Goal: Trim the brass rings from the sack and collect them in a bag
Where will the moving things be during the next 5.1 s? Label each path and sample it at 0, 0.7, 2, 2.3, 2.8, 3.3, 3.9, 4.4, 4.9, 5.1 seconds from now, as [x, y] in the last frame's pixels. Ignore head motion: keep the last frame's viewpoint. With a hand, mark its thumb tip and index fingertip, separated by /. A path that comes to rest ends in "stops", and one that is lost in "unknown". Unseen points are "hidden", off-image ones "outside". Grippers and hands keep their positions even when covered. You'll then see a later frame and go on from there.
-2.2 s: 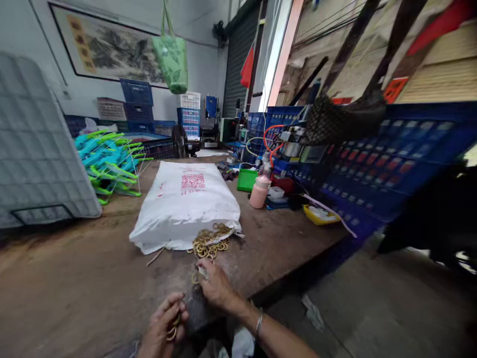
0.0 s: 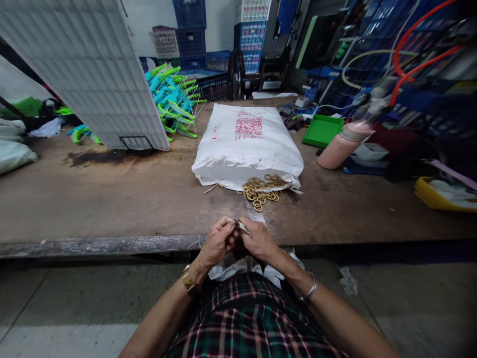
small white-handled trimming knife: [242, 227] [257, 200] hidden [261, 180] [253, 198] [247, 205] [240, 215] [280, 191] [275, 176] [273, 174]
small bunch of brass rings: hidden [228, 240] [221, 237] [221, 239] [220, 239] [221, 240] [221, 238] [218, 221] hidden hidden
pile of brass rings: [260, 192] [260, 192] [260, 192] [254, 192] [248, 197] [257, 201] [261, 200] [255, 206] stops
left hand: [234, 222]/[233, 230] [235, 225]/[236, 234] [228, 223]/[230, 223] [228, 223]/[230, 224] [226, 223]/[228, 225] [229, 227]/[228, 226] [226, 222]/[227, 228] [224, 205]/[222, 208] unknown
right hand: [242, 231]/[238, 233] [264, 207]/[257, 202] unknown

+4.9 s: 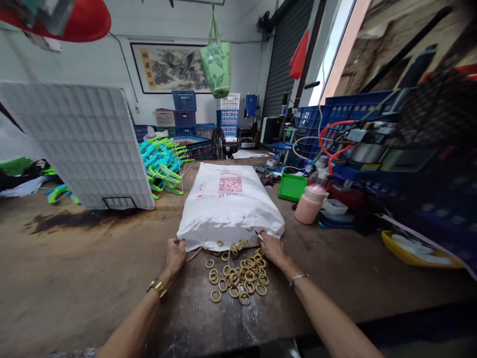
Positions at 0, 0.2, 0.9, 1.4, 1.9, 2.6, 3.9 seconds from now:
white woven sack with red print: [230, 204] [231, 202] [232, 193] [231, 187] [230, 182] [231, 199] [231, 199]
small white-handled trimming knife: [259, 236] [258, 234] hidden hidden hidden [275, 247] [262, 271]
right hand: [262, 239]/[259, 238] [261, 236]/[258, 234] [254, 222]/[251, 219] [251, 210]/[250, 210] [250, 210]/[250, 206] [275, 251]/[269, 236] [263, 275]/[262, 273]

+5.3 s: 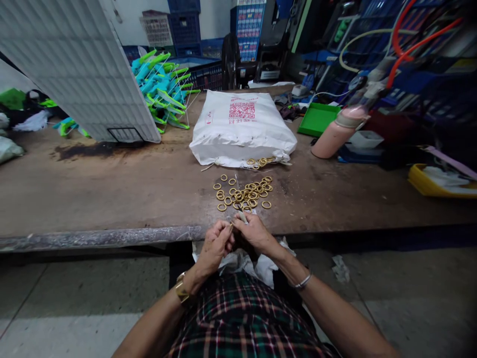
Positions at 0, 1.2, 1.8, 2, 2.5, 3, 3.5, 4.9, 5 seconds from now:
small white-handled trimming knife: [244, 216] [236, 230] [267, 201] [268, 201] [247, 212] [243, 219] [244, 216] [220, 209] [223, 208]
small bunch of brass rings: hidden hidden [224, 248] [224, 247] [222, 235] [219, 235] hidden [203, 247] [204, 245]
brass ring: [266, 205] [266, 205] [253, 214] [249, 218] [238, 226] [229, 228] [230, 228] hidden hidden
left hand: [233, 224]/[232, 232] [234, 230]/[229, 241] [233, 232]/[234, 228] [232, 230]/[230, 234] [236, 232]/[235, 222] [234, 227]/[232, 233] [230, 227]/[229, 234] [207, 230]/[210, 233] [209, 228]/[210, 233]
right hand: [232, 219]/[235, 225] [241, 233]/[234, 231] [265, 203]/[267, 199] [266, 205]/[267, 201] [238, 219]/[238, 218] [232, 220]/[236, 230] [236, 219]/[235, 226] [227, 210]/[224, 208] [228, 211]/[225, 210]

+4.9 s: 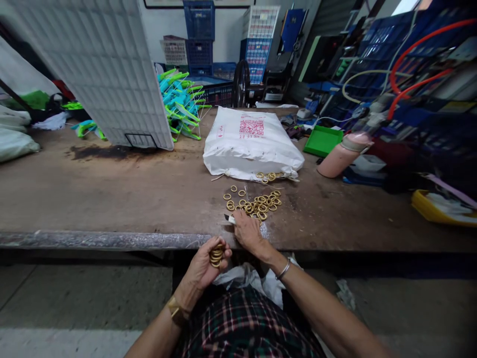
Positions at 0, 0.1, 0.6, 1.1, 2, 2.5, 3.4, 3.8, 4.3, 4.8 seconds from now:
small white-handled trimming knife: [230, 219] [233, 218] [246, 225] [243, 224] [235, 238] [243, 205] [240, 185] [242, 217] [254, 226] [253, 231]
small bunch of brass rings: [216, 257] [217, 254] hidden hidden hidden [223, 255] [215, 235] [220, 243] [230, 248] [231, 247]
brass ring: [241, 193] [241, 193] [241, 193] [241, 193] [241, 193] [241, 193] [235, 211] [231, 222] [239, 229] [242, 240]
left hand: [221, 239]/[222, 243] [223, 237]/[222, 242] [232, 230]/[233, 233] [234, 234]/[235, 240] [232, 234]/[230, 241] [227, 237]/[226, 247] [219, 224]/[219, 224] [225, 225]/[225, 230] [239, 232]/[238, 235] [247, 241]/[244, 248]
right hand: [237, 221]/[234, 219] [238, 221]/[235, 220] [234, 228]/[237, 234] [233, 226]/[237, 237] [239, 241]/[233, 240] [249, 210]/[245, 208] [242, 191]/[240, 189] [233, 218]/[232, 221] [241, 228]/[242, 232] [242, 233]/[247, 240]

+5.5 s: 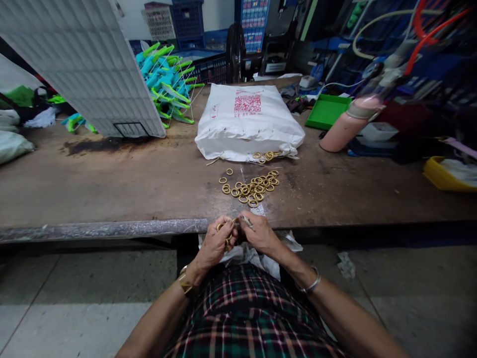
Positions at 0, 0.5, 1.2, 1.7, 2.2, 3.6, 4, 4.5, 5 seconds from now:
small white-handled trimming knife: [247, 222] [239, 226] [238, 228] [246, 210] [236, 174] [239, 215] [237, 210] [236, 211] [231, 225]
small bunch of brass rings: [224, 234] [221, 233] [218, 235] [223, 256] hidden hidden hidden hidden hidden
brass ring: [236, 221] [233, 224] [230, 227] [234, 239] hidden hidden hidden hidden hidden
brass ring: [229, 171] [229, 171] [229, 171] [229, 171] [229, 171] [228, 222] [227, 224] [225, 223] [223, 223]
left hand: [233, 219]/[234, 230] [232, 224]/[231, 233] [229, 226]/[228, 234] [230, 238]/[229, 245] [230, 238]/[230, 234] [229, 220]/[229, 226] [229, 220]/[230, 224] [227, 222]/[227, 228] [224, 222]/[225, 230]
right hand: [239, 220]/[240, 227] [240, 229]/[235, 230] [239, 231]/[233, 231] [250, 215]/[245, 213] [238, 178]/[235, 177] [230, 219]/[230, 220] [229, 213]/[234, 227] [227, 215]/[231, 223] [236, 229]/[230, 231]

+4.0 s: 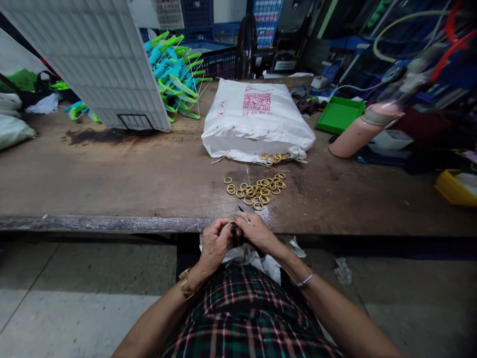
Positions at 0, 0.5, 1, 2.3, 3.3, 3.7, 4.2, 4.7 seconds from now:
small white-handled trimming knife: [243, 213] [242, 213] [235, 227] [224, 175] [242, 211] [240, 222] [233, 225] [233, 226]
brass ring: [233, 227] [231, 225] [229, 225] [208, 230] hidden hidden hidden hidden
brass ring: [227, 180] [227, 180] [227, 180] hidden [231, 223] [231, 221] [227, 225] [226, 225]
left hand: [235, 223]/[235, 227] [232, 225]/[232, 231] [230, 224]/[230, 232] [214, 216]/[215, 220] [233, 224]/[231, 231] [230, 224]/[228, 230] stops
right hand: [235, 215]/[239, 230] [232, 217]/[236, 225] [240, 231]/[234, 233] [229, 179]/[228, 176] [230, 219]/[233, 225] [237, 224]/[236, 229] [238, 229]/[232, 226] [238, 231]/[233, 228]

